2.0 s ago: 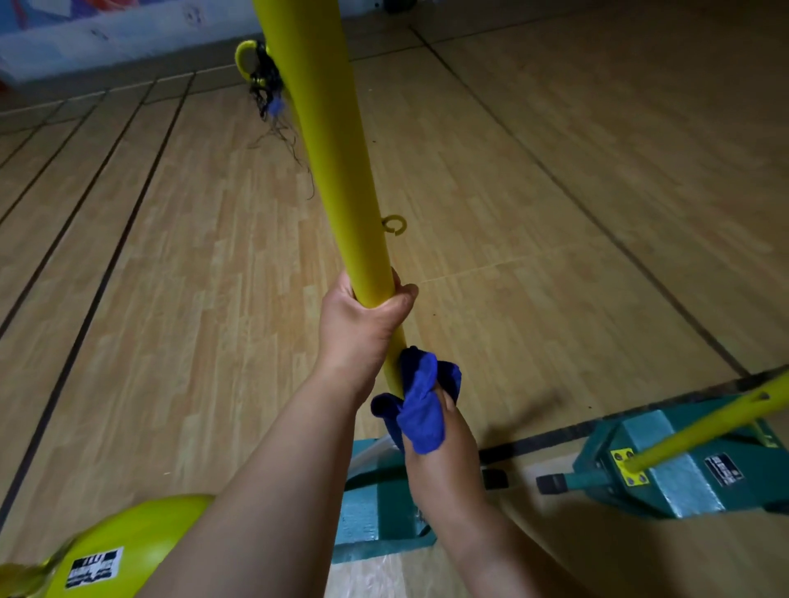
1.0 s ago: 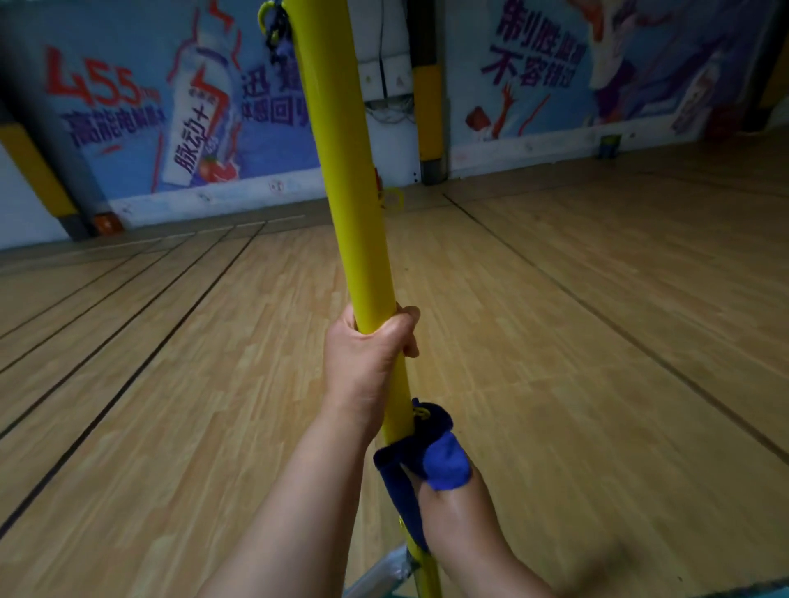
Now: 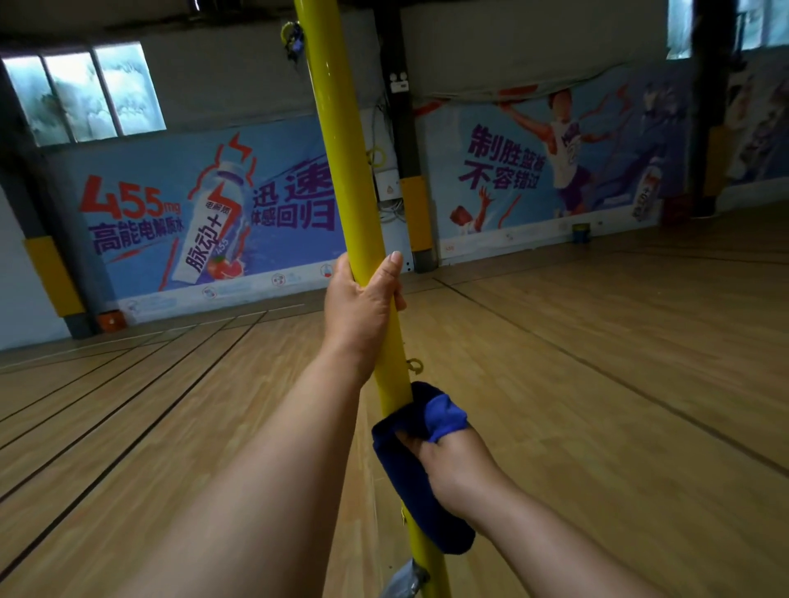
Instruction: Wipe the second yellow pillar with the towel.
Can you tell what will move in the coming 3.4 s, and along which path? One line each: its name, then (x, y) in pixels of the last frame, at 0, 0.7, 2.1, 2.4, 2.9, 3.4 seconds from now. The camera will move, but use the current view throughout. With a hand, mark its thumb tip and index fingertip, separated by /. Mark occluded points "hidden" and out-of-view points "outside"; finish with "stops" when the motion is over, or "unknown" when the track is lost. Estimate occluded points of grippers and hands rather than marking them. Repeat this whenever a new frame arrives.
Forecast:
blue towel: (417, 438) (415, 438) (415, 415) (422, 448) (422, 468) (423, 472)
left hand: (395, 248)/(383, 257) (393, 256)/(385, 265) (387, 301)/(394, 309) (396, 314)/(398, 317) (402, 341)/(403, 342) (401, 341)/(404, 343)
right hand: (400, 430)/(401, 428) (406, 432)/(399, 434) (412, 409)/(405, 416) (408, 451)/(413, 442) (405, 477)/(407, 461) (402, 479)/(407, 451)

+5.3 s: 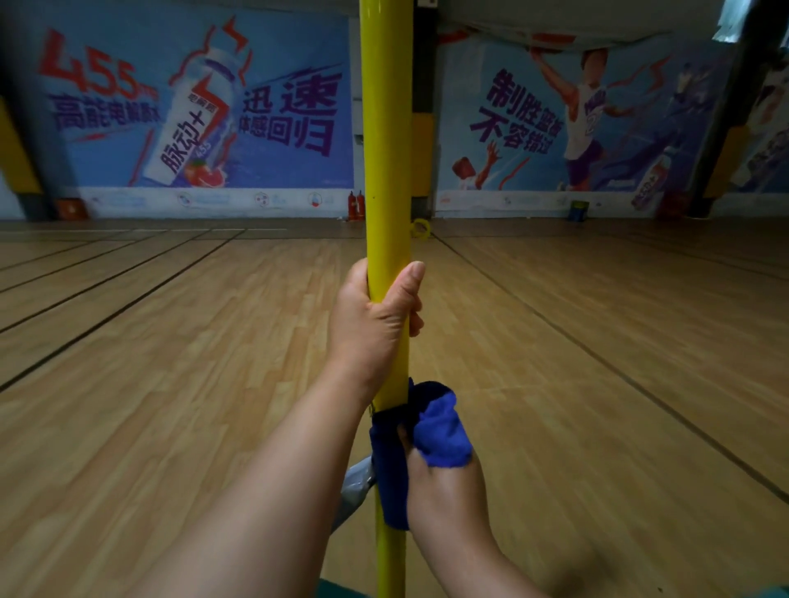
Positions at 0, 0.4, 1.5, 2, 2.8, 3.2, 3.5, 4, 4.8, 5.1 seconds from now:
blue towel: (425, 432) (414, 469) hidden (408, 464) (414, 443) (403, 501) (404, 529) (410, 509) (400, 566) (406, 574)
left hand: (419, 261)/(408, 271) (410, 275)/(401, 289) (409, 325)/(400, 325) (406, 328)/(400, 330) (406, 353)/(395, 343) (396, 416)/(392, 392) (395, 440)/(399, 425) (392, 452)/(385, 415) (395, 492)/(357, 489) (398, 507)/(376, 562)
right hand: (405, 444)/(405, 422) (404, 484)/(398, 461) unknown

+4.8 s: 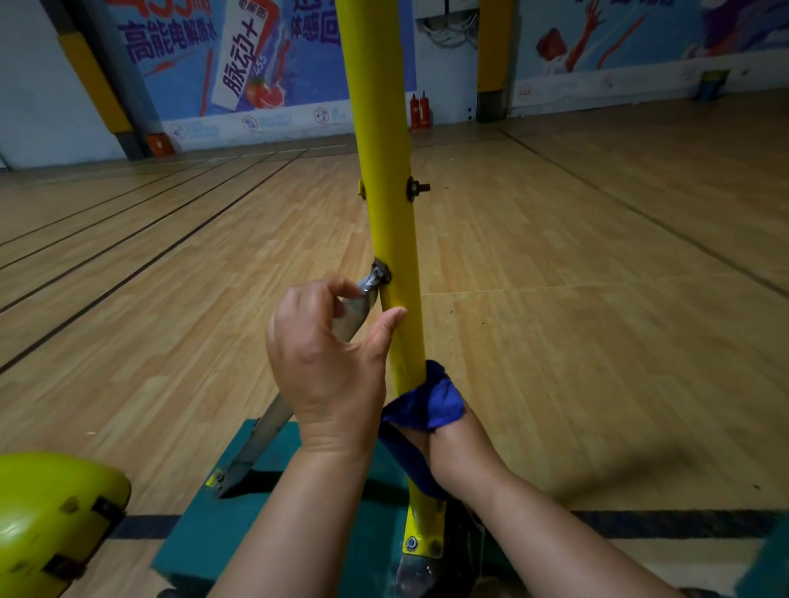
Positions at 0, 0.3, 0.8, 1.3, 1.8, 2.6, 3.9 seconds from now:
blue towel: (425, 407) (429, 412) (426, 395) (419, 424) (426, 349) (424, 347) (421, 418)
left hand: (403, 306)/(357, 300) (407, 321)/(386, 385) (395, 304)/(415, 301) (396, 306)/(420, 313) (401, 311)/(427, 315) (402, 311)/(423, 313) (427, 356)/(411, 342)
right hand: (395, 418)/(399, 392) (400, 417)/(415, 397) (384, 399)/(390, 379) (394, 444)/(392, 429) (393, 352)/(394, 326) (388, 351)/(394, 333) (393, 433)/(403, 401)

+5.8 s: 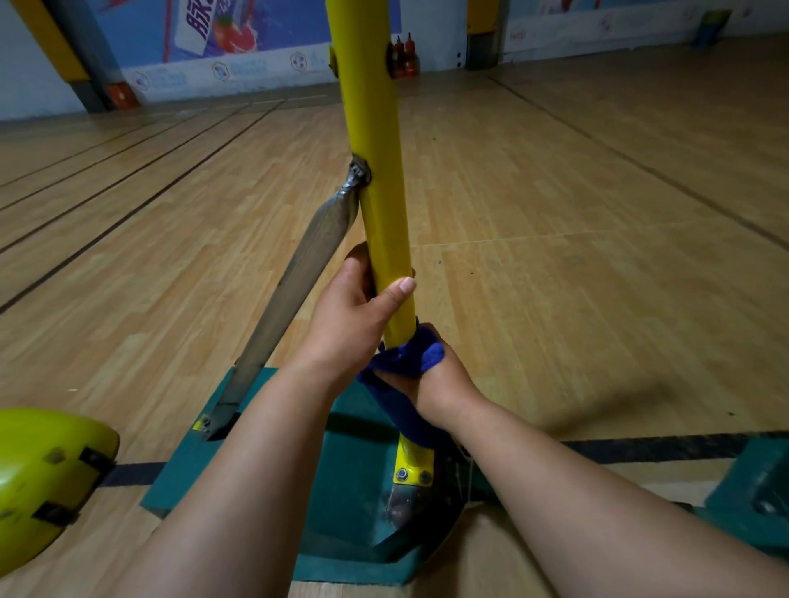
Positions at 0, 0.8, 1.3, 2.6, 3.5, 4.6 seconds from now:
blue towel: (407, 364) (410, 380) (417, 346) (406, 374) (414, 381) (411, 379)
left hand: (413, 275)/(396, 263) (418, 305)/(402, 291) (419, 306)/(404, 296) (415, 309)/(401, 294) (415, 351)/(405, 329) (416, 351)/(404, 329)
right hand: (387, 359)/(390, 339) (375, 391)/(400, 361) (391, 354)/(393, 334) (372, 385)/(389, 342) (383, 390)/(405, 356) (381, 387)/(395, 360)

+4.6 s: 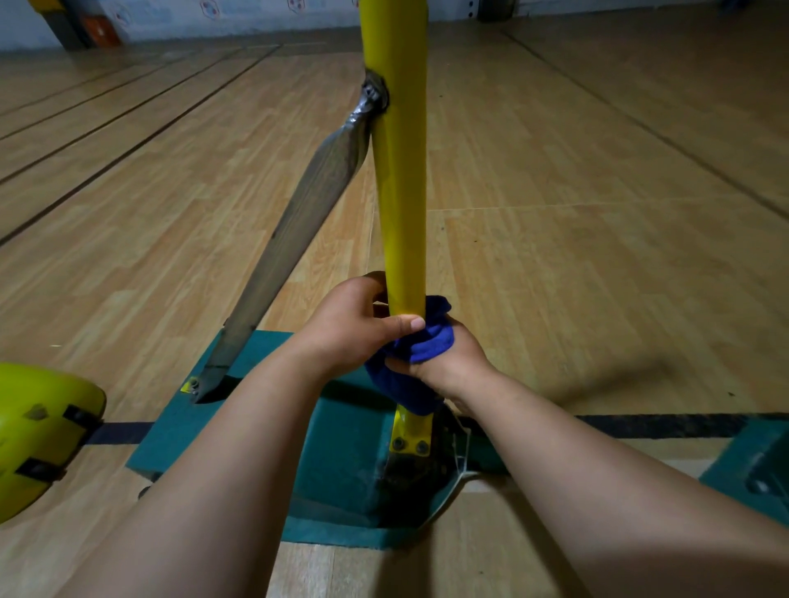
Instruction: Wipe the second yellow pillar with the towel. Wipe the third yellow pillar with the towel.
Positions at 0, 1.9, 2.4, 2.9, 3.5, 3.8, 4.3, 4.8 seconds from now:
blue towel: (415, 349) (418, 360) (410, 390) (417, 369) (431, 338) (389, 364) (282, 379) (293, 386)
left hand: (424, 319)/(412, 295) (421, 323)/(408, 295) (422, 321)/(409, 293) (421, 326)/(407, 300) (364, 293)/(387, 293) (315, 331)/(335, 339) (249, 417)/(261, 425) (274, 441)/(278, 409)
right hand: (383, 356)/(398, 328) (381, 356)/(397, 329) (386, 391)/(400, 373) (393, 366)/(406, 344) (413, 330)/(429, 334) (369, 353)/(385, 354) (269, 374)/(286, 375) (267, 431)/(284, 397)

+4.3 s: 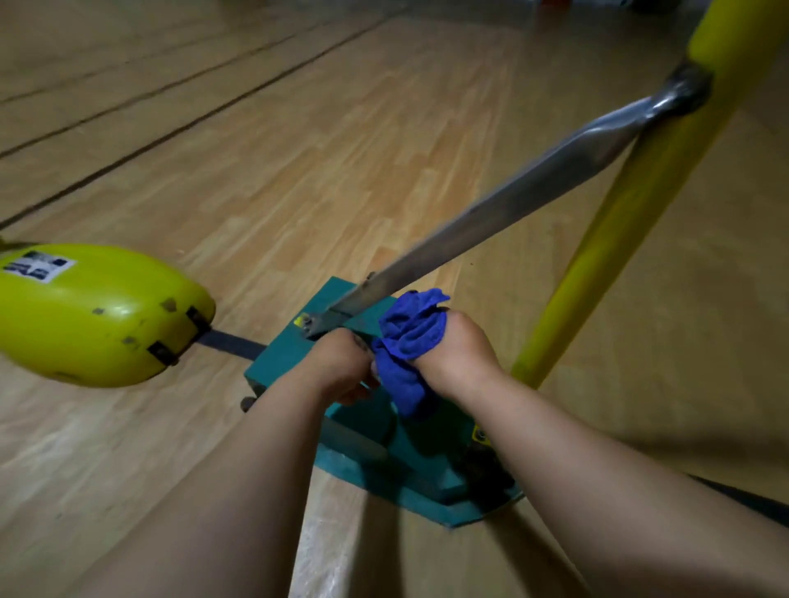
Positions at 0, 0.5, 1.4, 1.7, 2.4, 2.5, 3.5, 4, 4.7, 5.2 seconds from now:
blue towel: (407, 343) (436, 354) hidden hidden hidden hidden hidden hidden hidden hidden
left hand: (366, 368)/(378, 378) (413, 400)/(418, 371) unknown
right hand: (398, 335)/(409, 340) (409, 389)/(421, 362) unknown

